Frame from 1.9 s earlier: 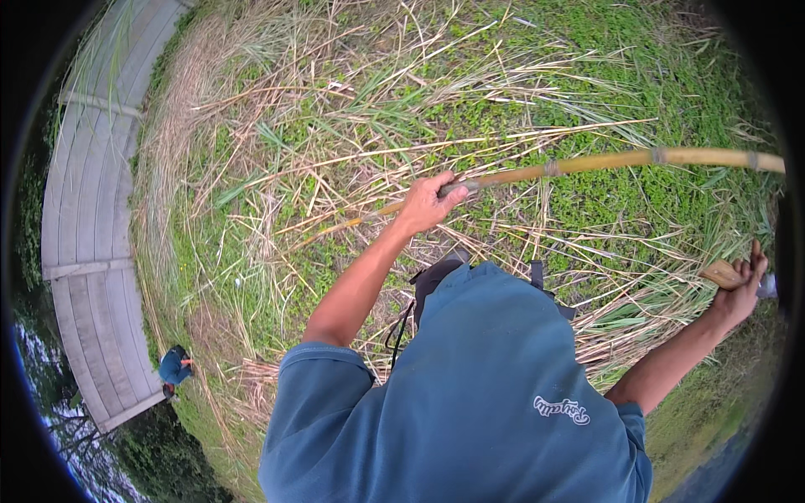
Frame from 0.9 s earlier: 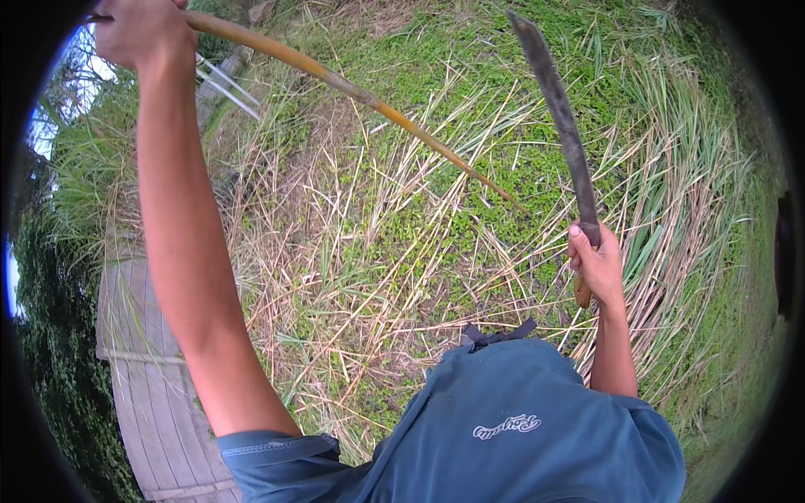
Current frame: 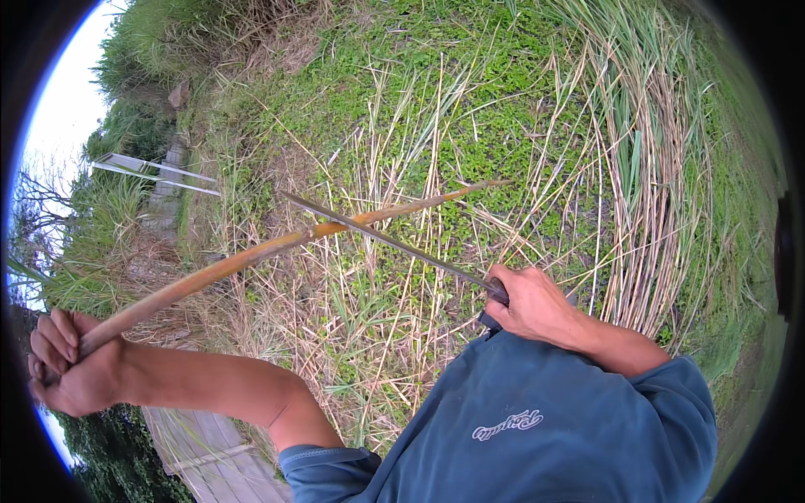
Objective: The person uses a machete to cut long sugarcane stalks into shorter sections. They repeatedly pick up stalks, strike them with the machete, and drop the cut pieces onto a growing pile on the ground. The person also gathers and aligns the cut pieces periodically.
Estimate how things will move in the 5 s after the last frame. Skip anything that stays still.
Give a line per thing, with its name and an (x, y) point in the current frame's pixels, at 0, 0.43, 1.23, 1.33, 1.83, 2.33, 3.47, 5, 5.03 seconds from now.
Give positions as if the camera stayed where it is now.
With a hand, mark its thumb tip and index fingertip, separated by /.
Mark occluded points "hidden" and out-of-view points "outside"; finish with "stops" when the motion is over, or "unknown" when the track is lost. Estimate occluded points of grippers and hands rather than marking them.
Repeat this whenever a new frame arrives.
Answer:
machete: (402, 248) (413, 267) (502, 239) (504, 236) (516, 242) (512, 234) (381, 266) (391, 270) (397, 269)
yellow sugarcane stalk: (214, 273) (222, 283) (239, 305) (271, 296) (324, 338) (337, 351) (259, 382) (269, 475) (269, 477)
right hand: (494, 301)/(503, 288) (510, 304)/(514, 293) (522, 275)/(528, 266) (525, 273)/(532, 267) (540, 266)/(548, 261) (526, 263)/(534, 257) (480, 295)/(485, 287) (468, 298)/(477, 294) (469, 298)/(478, 294)

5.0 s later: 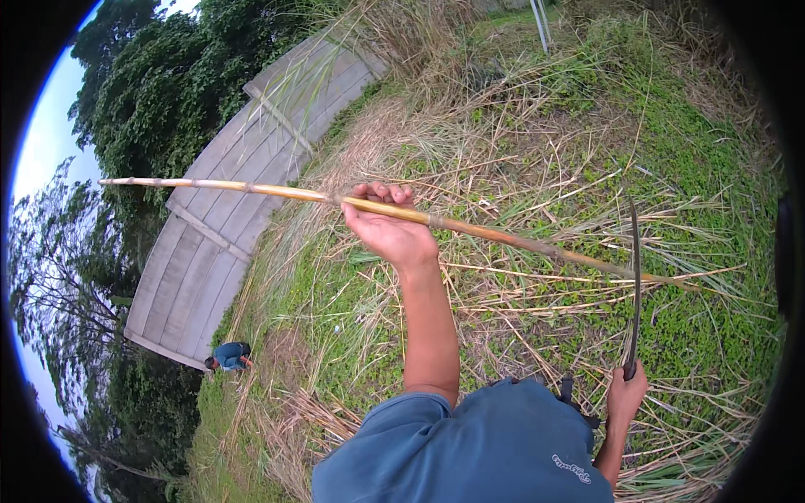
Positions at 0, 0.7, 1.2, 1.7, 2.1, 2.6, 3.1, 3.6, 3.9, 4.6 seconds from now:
machete: (636, 296) (644, 350) (671, 351) (683, 308) (695, 424) (686, 473) (674, 471) (653, 470) outside (439, 471)
yellow sugarcane stalk: (402, 214) (593, 282) (590, 275) (656, 235) (676, 221) (650, 159) (619, 206) (636, 232) (650, 259) (667, 319)
left hand: (342, 207)/(366, 195) (333, 216)/(355, 212) (330, 208)/(355, 212) unknown
right hand: (622, 369)/(625, 377) (616, 404)/(616, 411) (633, 405)/(634, 410) (643, 370)/(646, 377) (646, 452)/(640, 461) (650, 477)/(643, 481) (633, 478)/(625, 483) (604, 477)/(593, 483) (553, 498)/outside (422, 454)/(417, 458)

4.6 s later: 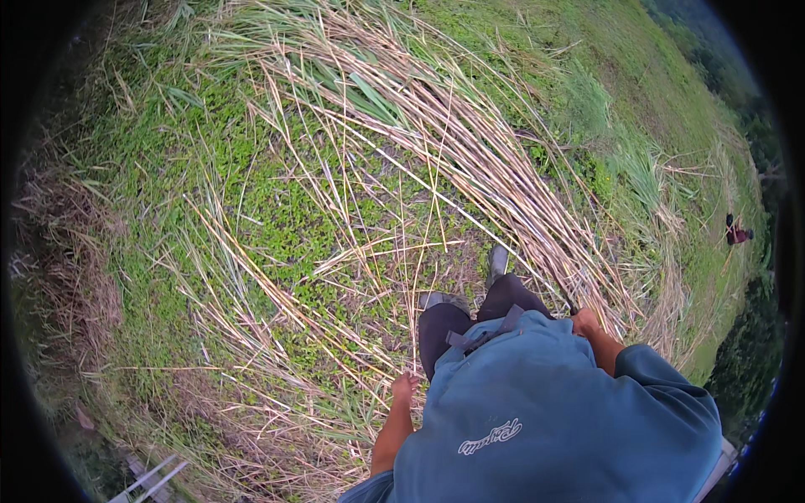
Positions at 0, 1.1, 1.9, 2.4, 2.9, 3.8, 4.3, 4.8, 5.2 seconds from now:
machete: (566, 296) (588, 343) (619, 310) (564, 207) (461, 136) (204, 219) (166, 238) (256, 317) (294, 317)
pale sugarcane stalk: (453, 205) (498, 245) hidden hidden (110, 465) (413, 360) (407, 378) (390, 368) (393, 365)
left hand: (406, 371)/(411, 371) (470, 236)/(464, 232) unknown
right hand: (569, 327)/(575, 322) (570, 364)/(567, 366) (600, 302)/(587, 306) (546, 248)/(545, 254) (480, 202)/(483, 203) (251, 248)/(249, 236) (197, 253)/(200, 248) (284, 319)/(285, 318) (311, 317)/(312, 315)

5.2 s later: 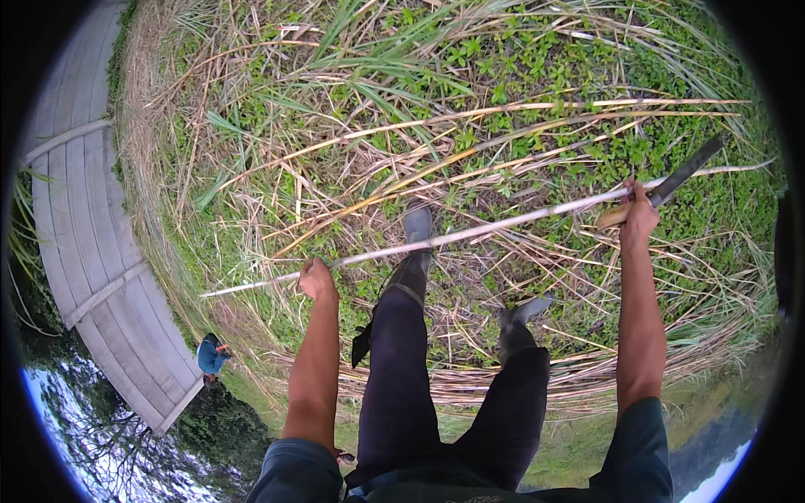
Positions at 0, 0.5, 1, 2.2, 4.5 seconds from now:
machete: (670, 184) (609, 177) (591, 260) (587, 228) (587, 228)
pale sugarcane stalk: (478, 230) (431, 171) hidden hidden hidden
bundle of sugarcane stalks: hidden hidden (445, 198) (541, 238) hidden
left hand: (319, 258)/(311, 262) (357, 154)/(339, 129) (368, 223)/(367, 203) (440, 288)/(427, 279) unknown
right hand: (637, 182)/(636, 184) (557, 179)/(562, 186) (544, 260)/(546, 266) (573, 235)/(568, 218) unknown

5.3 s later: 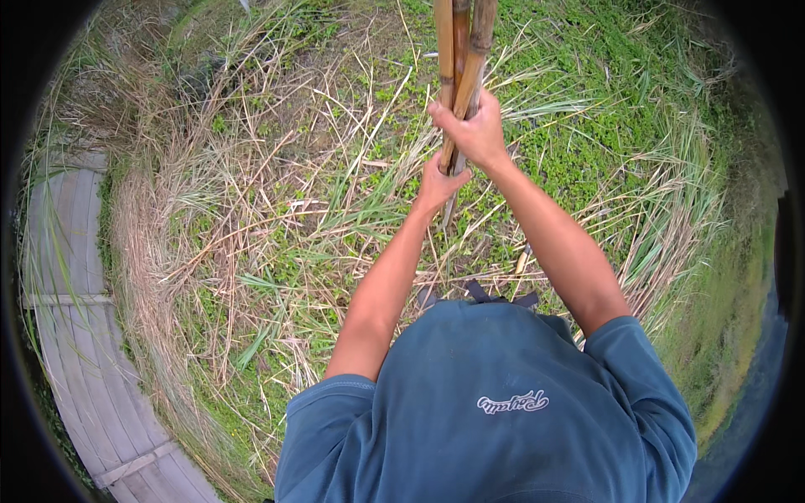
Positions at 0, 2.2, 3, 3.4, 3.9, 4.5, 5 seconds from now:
bundle of sugarcane stalks: (463, 82) (704, 176) (678, 255) (676, 215) (677, 172) (660, 156) (667, 127)
left hand: (472, 174)/(463, 151) (391, 163)/(387, 172) (409, 68)/(405, 74) (394, 77)/(392, 84) (390, 158)/(390, 165) (380, 57)/(376, 63) (363, 98)/(364, 107)
right hand: (432, 106)/(441, 87) (756, 176)/(756, 182) (740, 280)/(740, 281) (739, 229)/(739, 230) (746, 179)/(745, 180) (744, 162)/(744, 167) (745, 118)/(746, 123)

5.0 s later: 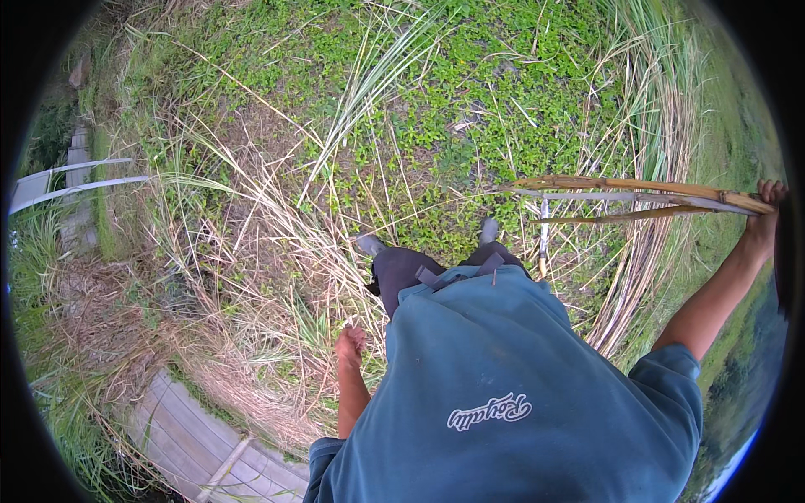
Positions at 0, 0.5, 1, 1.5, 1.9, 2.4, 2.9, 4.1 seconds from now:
bundle of sugarcane stalks: (660, 196) (636, 159) (621, 141) (515, 110) (490, 119) (485, 105) (491, 97) (448, 173)
left hand: (347, 328)/(352, 325) (409, 356)/(412, 357) (430, 360)/(429, 358) (438, 227)/(386, 164) (459, 243)/(449, 219) (459, 260)/(449, 255) (463, 293)/(450, 290) (446, 251)/(425, 239)

